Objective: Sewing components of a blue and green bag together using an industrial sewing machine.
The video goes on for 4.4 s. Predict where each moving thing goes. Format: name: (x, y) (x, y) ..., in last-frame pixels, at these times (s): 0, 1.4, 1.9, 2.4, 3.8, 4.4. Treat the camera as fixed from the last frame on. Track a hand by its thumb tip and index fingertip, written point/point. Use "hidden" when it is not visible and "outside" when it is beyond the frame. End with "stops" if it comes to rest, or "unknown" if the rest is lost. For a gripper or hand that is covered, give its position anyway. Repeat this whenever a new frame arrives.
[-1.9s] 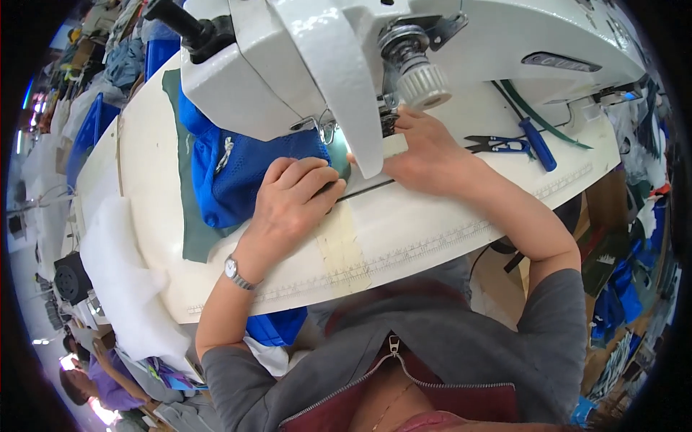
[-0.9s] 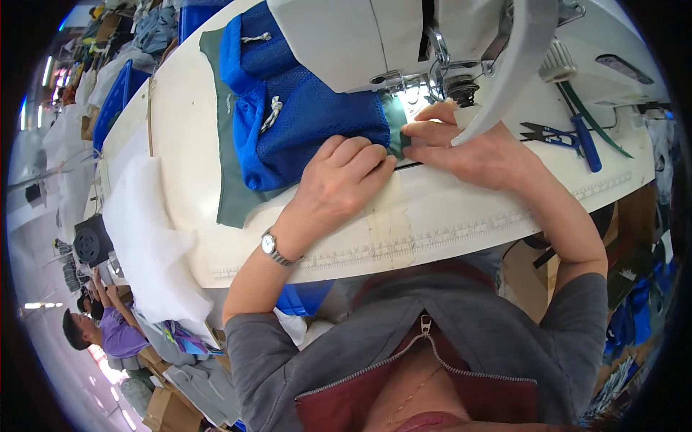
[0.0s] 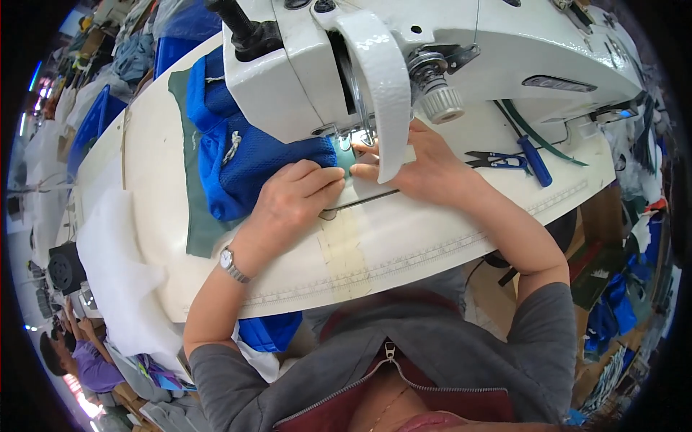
green bag panel with blue mesh pockets and padded backing: (254, 146) (255, 115) (252, 232) (245, 240) (242, 242) (243, 231)
left hand: (325, 201)/(337, 184) (238, 115)/(238, 95) (251, 257)/(236, 243) (309, 230)/(313, 191) (271, 326)/(276, 316) (306, 294)/(294, 272)
right hand: (380, 170)/(355, 168) (397, 147)/(394, 135) (409, 261)/(396, 251) (370, 253)/(355, 223) (359, 226)/(346, 219) (346, 264)/(336, 260)

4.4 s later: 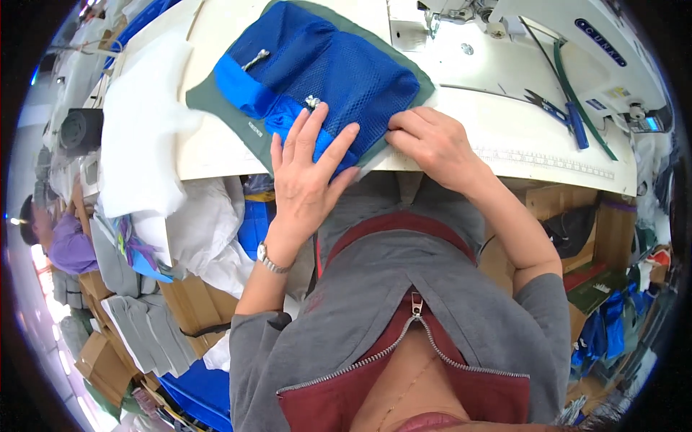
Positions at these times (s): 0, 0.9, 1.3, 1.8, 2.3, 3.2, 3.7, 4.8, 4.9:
green bag panel with blue mesh pockets and padded backing: (311, 84) (303, 70) (300, 72) (300, 74) (298, 80) (292, 85) (289, 84) (285, 88) (282, 84)
left hand: (347, 171)/(353, 130) (253, 167)/(264, 152) (358, 194)/(367, 168) (309, 212)/(311, 202) (336, 188)/(337, 162) (298, 196)/(297, 188) (295, 190)/(295, 183) (294, 192)/(303, 173) (282, 189)/(294, 170)
right hand: (403, 145)/(395, 137) (424, 182)/(417, 172) (397, 163)/(387, 132) (406, 122)/(400, 99) (386, 114)/(378, 76) (509, 47)/(475, 31) (504, 26)/(469, 37) (396, 97)/(386, 77) (389, 91)/(375, 70)

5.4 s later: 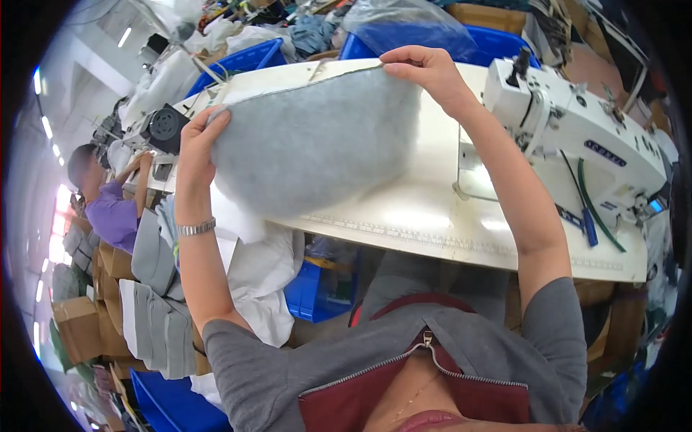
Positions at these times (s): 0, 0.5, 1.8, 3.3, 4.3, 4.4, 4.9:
green bag panel with blue mesh pockets and padded backing: (314, 140) (320, 157) (357, 158) (382, 209) (386, 195) (387, 176) hidden
left hand: (224, 114)/(229, 106) (235, 133)/(239, 126) (372, 206)/(377, 195) (353, 150)/(350, 150) (372, 233)/(384, 199) (379, 212)/(389, 177) (411, 99)/(416, 82)
right hand: (386, 69)/(379, 62) (404, 66)/(379, 85) (469, 189)/(461, 181) (393, 151)/(393, 148) (444, 181)/(436, 166) (465, 197)/(456, 183) (494, 235)/(497, 229)

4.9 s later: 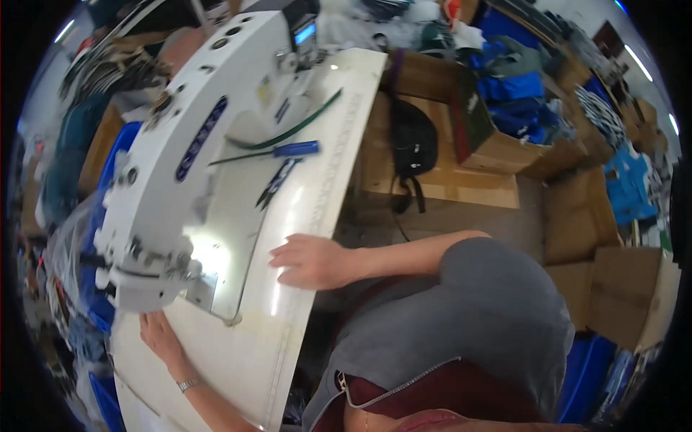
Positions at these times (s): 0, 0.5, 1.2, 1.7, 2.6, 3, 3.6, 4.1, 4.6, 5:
green bag panel with blue mesh pockets: (508, 81) (508, 81) (508, 81) (508, 81) (509, 84) (517, 80) (462, 216) (315, 344) (262, 357) (254, 362)
left hand: (152, 309)/(136, 297) (148, 322)/(141, 318) (191, 334)/(187, 332) (219, 389)/(215, 385) (217, 334)/(215, 329) (214, 335)/(211, 329) (328, 308)/(299, 266) (261, 360)/(233, 318) (180, 369)/(156, 362) (166, 365)/(144, 358)
right hand: (290, 279)/(284, 275) (296, 289)/(292, 283) (307, 265)/(297, 265) (283, 290)/(285, 278) (508, 78)/(506, 74) (531, 56)/(531, 58) (468, 155)/(448, 143) (290, 288)/(272, 288) (241, 311)/(244, 300) (244, 309)/(227, 297)

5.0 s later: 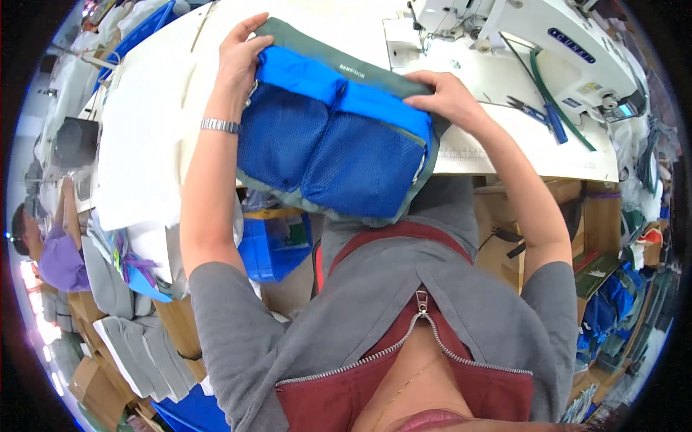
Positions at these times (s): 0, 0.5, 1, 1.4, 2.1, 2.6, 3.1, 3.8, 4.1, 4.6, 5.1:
green bag panel with blue mesh pockets: (335, 130) (344, 122) (325, 115) (341, 129) (378, 152) (415, 158) (496, 182) (393, 179) (300, 141) (299, 61) (309, 73)
white padding sheet: (141, 146) (141, 146) (141, 146) (141, 146) (146, 147) (170, 70) (306, 75) (286, 55) (286, 55) hidden hidden
left hand: (275, 38)/(269, 14) (279, 46)/(274, 18) (303, 26)/(303, 4) (218, 118)/(221, 86) (84, 149)/(89, 136) (207, 76)/(213, 77) (395, 158)/(365, 94) (262, 193)/(261, 139) (171, 145)/(176, 107) (251, 29)/(247, 23) (320, 26)/(308, 23)
right hand: (404, 102)/(399, 83) (402, 97)/(413, 77) (327, 58)/(332, 55) (397, 81)/(395, 69) (438, 114)/(433, 101) (466, 141)/(461, 126) (540, 172)/(540, 162) (463, 221)/(444, 170) (377, 168)/(362, 129) (338, 75)/(335, 68) (369, 93)/(371, 71)

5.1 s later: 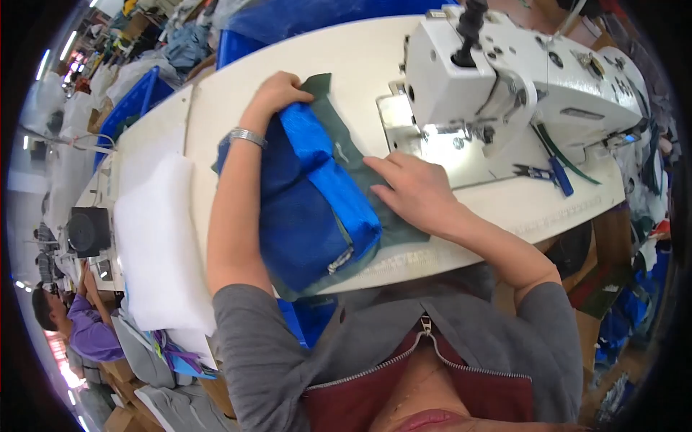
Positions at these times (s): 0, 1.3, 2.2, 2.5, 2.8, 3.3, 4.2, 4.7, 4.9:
green bag panel with blue mesh pockets: (314, 194) (325, 240) (328, 235) (326, 236) (325, 235) (328, 239) (327, 241) (345, 249) (355, 250)
white padding sheet: hidden hidden (277, 104) (309, 107) (305, 104) (285, 106) (289, 104) (367, 130) (402, 159)
left hand: (310, 100)/(296, 96) (279, 121)/(279, 126) (291, 114)/(286, 114) (298, 123)/(298, 112) (299, 118)/(300, 110) (298, 114)/(296, 112) (304, 109)/(304, 106) (369, 142)/(367, 139) (396, 165)/(393, 156)
right hand: (375, 189)/(373, 162) outside (305, 137)/(321, 149) (307, 137)/(319, 151) (305, 132)/(319, 143) (309, 137)/(319, 147) (330, 133)/(298, 118) (385, 175)/(371, 169) (411, 199)/(400, 191)

